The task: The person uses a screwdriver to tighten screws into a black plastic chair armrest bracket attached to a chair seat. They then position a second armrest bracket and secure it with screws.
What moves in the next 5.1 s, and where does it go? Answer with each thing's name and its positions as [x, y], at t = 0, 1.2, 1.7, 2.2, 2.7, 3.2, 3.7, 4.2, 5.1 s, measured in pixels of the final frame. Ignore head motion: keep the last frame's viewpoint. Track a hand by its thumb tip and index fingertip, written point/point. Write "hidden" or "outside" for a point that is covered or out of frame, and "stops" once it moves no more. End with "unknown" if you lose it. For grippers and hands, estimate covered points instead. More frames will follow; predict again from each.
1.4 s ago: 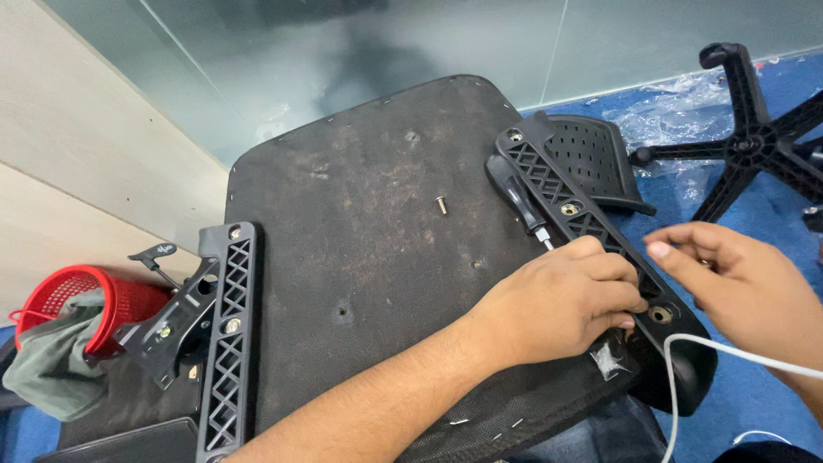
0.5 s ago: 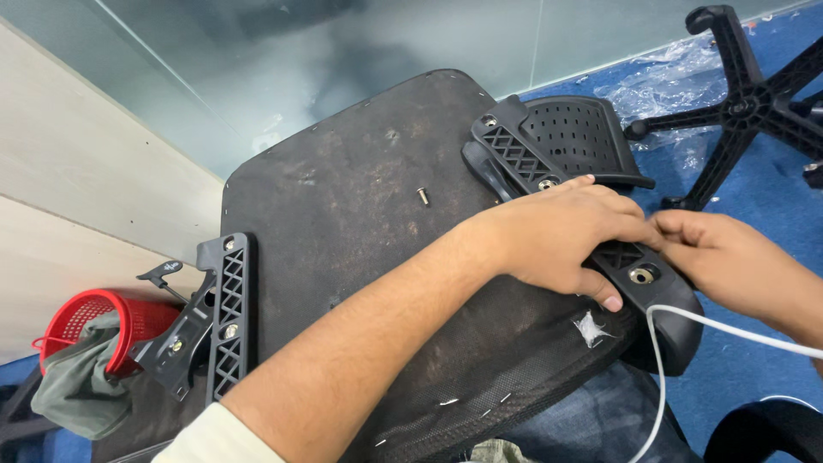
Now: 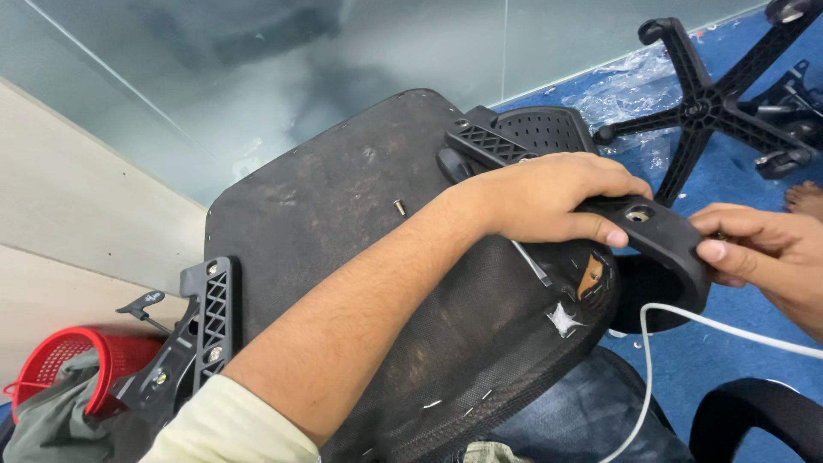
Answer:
black plastic armrest with lattice bracket: [585, 190] [566, 209] [562, 210] [543, 224] [550, 227] [540, 226] stops
metal screw: hidden hidden hidden hidden hidden [691, 244] [596, 261] [583, 261] [582, 265]
left hand: [624, 248]/[648, 199] [589, 317]/[584, 284] [590, 312]/[581, 294] [582, 304]/[614, 214] [585, 311]/[605, 242] [585, 309]/[606, 235] [585, 308]/[596, 225] stops
right hand: [704, 248]/[680, 251] [644, 319]/[649, 270] [646, 300]/[645, 273] [627, 334]/[636, 293] [639, 343]/[640, 302] [690, 246]/[699, 237] [636, 267]/[632, 250] [625, 263]/[614, 249] [621, 261]/[609, 252]

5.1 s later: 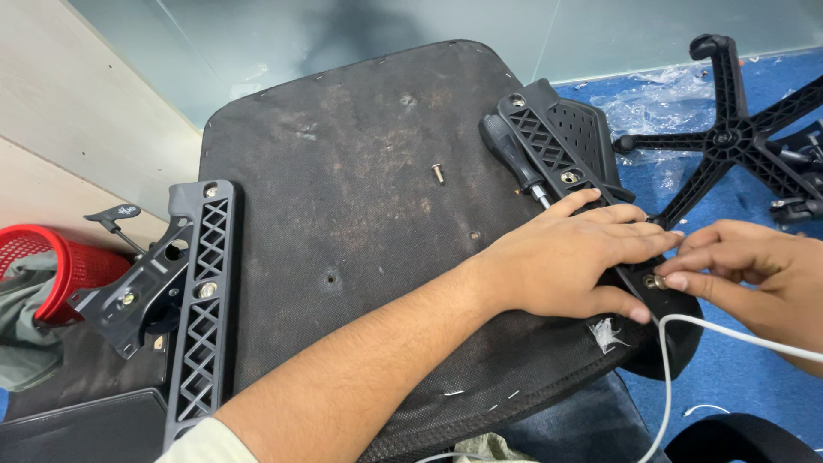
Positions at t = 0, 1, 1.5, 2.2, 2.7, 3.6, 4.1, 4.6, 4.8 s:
black plastic armrest with lattice bracket: [607, 229] [639, 200] [616, 216] [619, 216] [622, 228] stops
metal screw: [656, 280] [703, 252] [666, 276] [670, 275] [677, 286] stops
left hand: [639, 321]/[677, 239] [651, 248]/[672, 193] [609, 274]/[602, 265] [649, 309]/[691, 232] [652, 319]/[694, 266] [653, 317]/[690, 269] [652, 317]/[688, 269] [654, 321]/[690, 272] [653, 321]/[688, 264]
right hand: [672, 282]/[661, 270] [702, 238]/[682, 264] [669, 259]/[669, 293] [684, 268]/[705, 278] [713, 281]/[731, 257] [812, 264]/[795, 224] [787, 267]/[766, 236] unknown

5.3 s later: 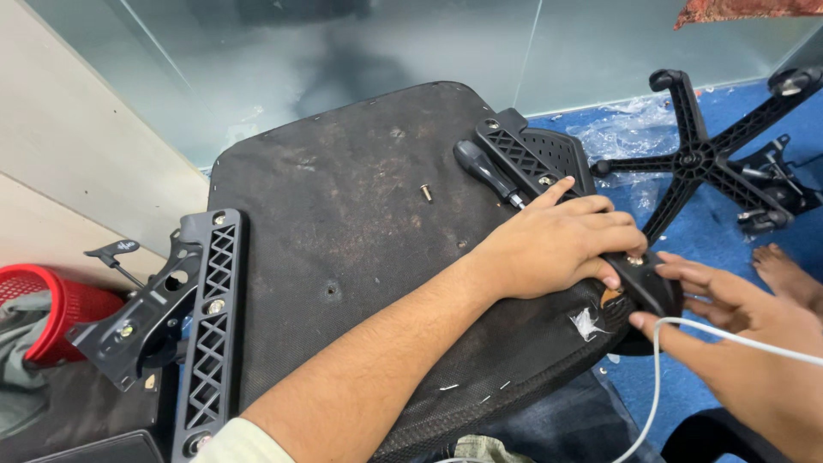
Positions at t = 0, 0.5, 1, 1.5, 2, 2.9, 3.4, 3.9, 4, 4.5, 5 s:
black plastic armrest with lattice bracket: [589, 219] [602, 217] [590, 233] [585, 240] [582, 244] [586, 244] [586, 245] [592, 245] [594, 247] [589, 242] [589, 242]
metal screw: [635, 258] [653, 254] [636, 277] [629, 285] [627, 290] [633, 290] stops
black-handled screwdriver: [512, 195] [512, 195] [512, 195] [512, 195] [512, 195] [512, 195] [512, 195] [512, 195] [512, 195] [503, 198] [513, 155]
left hand: [621, 286]/[640, 247] [639, 286]/[652, 252] [616, 310]/[640, 272] [604, 313]/[631, 287] [599, 309]/[629, 288] [568, 318]/[630, 292] [550, 309]/[590, 259] [400, 227]/[392, 221] [422, 222]/[413, 218] [467, 186]/[466, 175] [491, 197]/[489, 182]
right hand: [645, 327]/[660, 269] [663, 320]/[678, 272] [656, 341]/[662, 293] [577, 202]/[564, 190] [557, 194]/[546, 208] [576, 211]/[564, 208] [569, 225]/[558, 247] [563, 223]/[580, 204] [561, 217]/[582, 193] [477, 189]/[498, 170] [517, 98]/[522, 112]

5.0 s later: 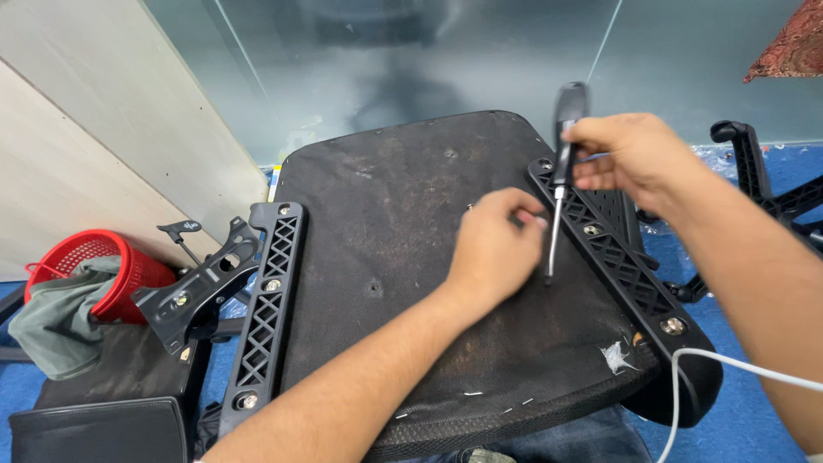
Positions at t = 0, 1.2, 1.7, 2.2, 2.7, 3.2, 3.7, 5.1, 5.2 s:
black-handled screwdriver: [561, 185] outside [813, 256] [808, 249] [794, 244] [794, 245] [800, 252] outside [818, 245]
left hand: [534, 221]/[533, 207] [662, 350]/[685, 326] [662, 353]/[688, 329] [660, 353]/[683, 328] [655, 348]/[678, 323] [656, 346]/[679, 324] [653, 349]/[676, 325] [642, 359]/[683, 312] [646, 359]/[684, 317]
right hand: [570, 132]/[572, 146] outside outside outside outside outside outside outside outside

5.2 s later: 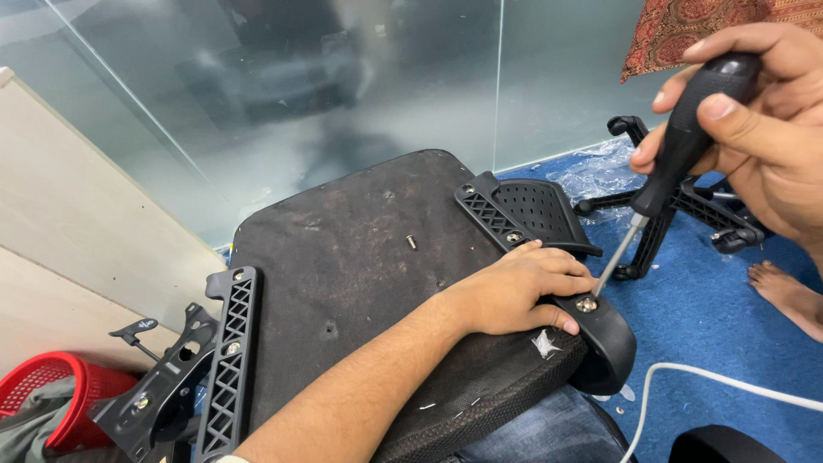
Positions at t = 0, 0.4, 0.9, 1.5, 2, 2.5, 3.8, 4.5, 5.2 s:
black plastic armrest with lattice bracket: [549, 270] [549, 268] [550, 271] [548, 270] [549, 268] [553, 270] [557, 248] [542, 261] [546, 251]
metal screw: [586, 305] [586, 305] [586, 305] [585, 303] [588, 303] [592, 305] [598, 277] [581, 290] [589, 275]
black-handled screwdriver: [646, 210] [634, 220] [625, 225] [619, 229] [622, 221] [643, 222] [748, 362] [700, 353] [724, 326]
left hand: [576, 338]/[600, 293] [574, 335]/[600, 300] [578, 336]/[598, 284] [572, 334]/[595, 287] [576, 332]/[586, 298] [579, 339]/[599, 290] [587, 301]/[614, 265] [570, 318]/[583, 274] [572, 300]/[578, 277]
right hand: [710, 100]/[696, 52] [686, 123]/[672, 79] [656, 143]/[644, 102] [651, 156]/[636, 108] [647, 143]/[635, 95] [683, 138]/[686, 88] [603, 284]/[599, 257] [588, 276]/[590, 281] [587, 265]/[596, 271]

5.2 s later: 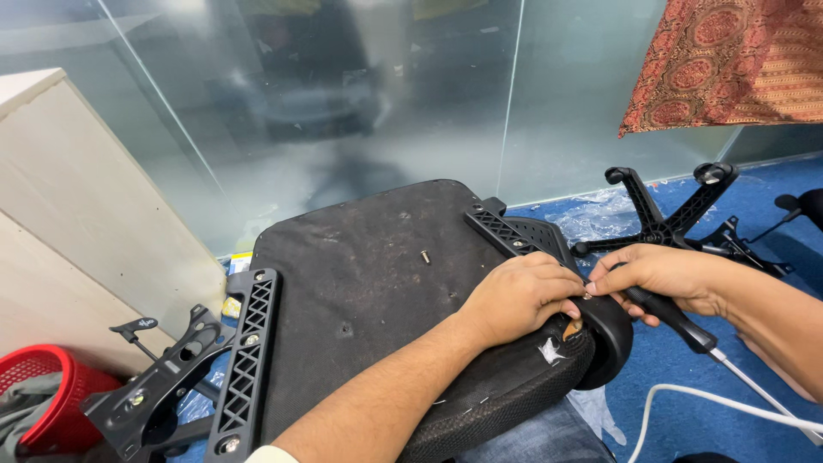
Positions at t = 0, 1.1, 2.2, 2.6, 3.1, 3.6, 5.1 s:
black-handled screwdriver: [706, 345] [701, 349] [720, 338] stops
left hand: [574, 311]/[579, 291] [565, 330]/[586, 296] [575, 329]/[590, 302] [576, 328]/[593, 300] [572, 324]/[587, 298] [572, 318]/[588, 303] [575, 324]/[601, 291]
right hand: [586, 285]/[593, 293] [582, 298]/[598, 307] [591, 304]/[611, 308] [593, 303]/[614, 306] [600, 296]/[613, 302] [606, 298]/[615, 304] [592, 298]/[622, 308]

